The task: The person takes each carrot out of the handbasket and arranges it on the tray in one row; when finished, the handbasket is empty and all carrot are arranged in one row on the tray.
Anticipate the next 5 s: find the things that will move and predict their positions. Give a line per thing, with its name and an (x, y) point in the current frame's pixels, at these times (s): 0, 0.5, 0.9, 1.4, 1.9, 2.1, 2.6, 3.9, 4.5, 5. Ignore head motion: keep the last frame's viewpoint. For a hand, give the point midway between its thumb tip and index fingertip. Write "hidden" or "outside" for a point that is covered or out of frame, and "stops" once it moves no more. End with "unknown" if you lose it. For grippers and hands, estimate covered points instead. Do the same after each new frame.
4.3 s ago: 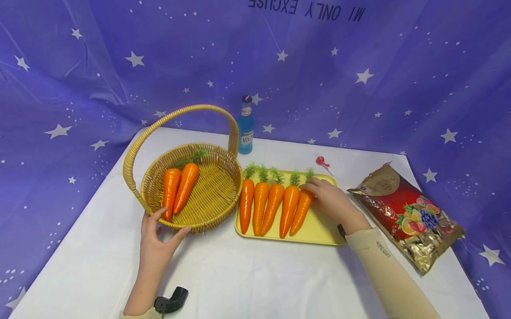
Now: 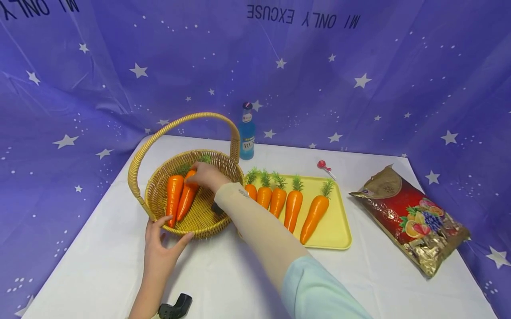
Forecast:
orange carrot with green top: (188, 194) (188, 196) (190, 194) (194, 179) (210, 192) (225, 197) (294, 201) (329, 217) (320, 216) (321, 216)
right hand: (186, 175) (189, 179) (190, 176) (196, 160) (209, 168) (226, 171) (300, 177) (334, 200) (322, 198) (321, 193)

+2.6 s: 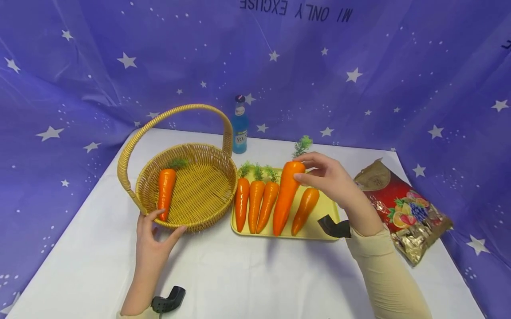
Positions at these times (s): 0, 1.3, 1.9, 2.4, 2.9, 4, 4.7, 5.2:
orange carrot with green top: (287, 194) (321, 210) (312, 209) stops
right hand: (293, 170) (325, 193) (314, 192) (314, 187) (278, 167) (174, 159) (164, 175) (162, 175)

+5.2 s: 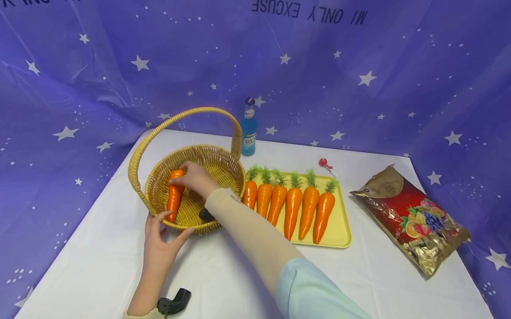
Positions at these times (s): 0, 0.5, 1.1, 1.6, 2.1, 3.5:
orange carrot with green top: (175, 193) (173, 185) (191, 173) (222, 184) (312, 187) (341, 212)
right hand: (171, 176) (173, 169) (194, 154) (226, 161) (321, 166) (339, 193)

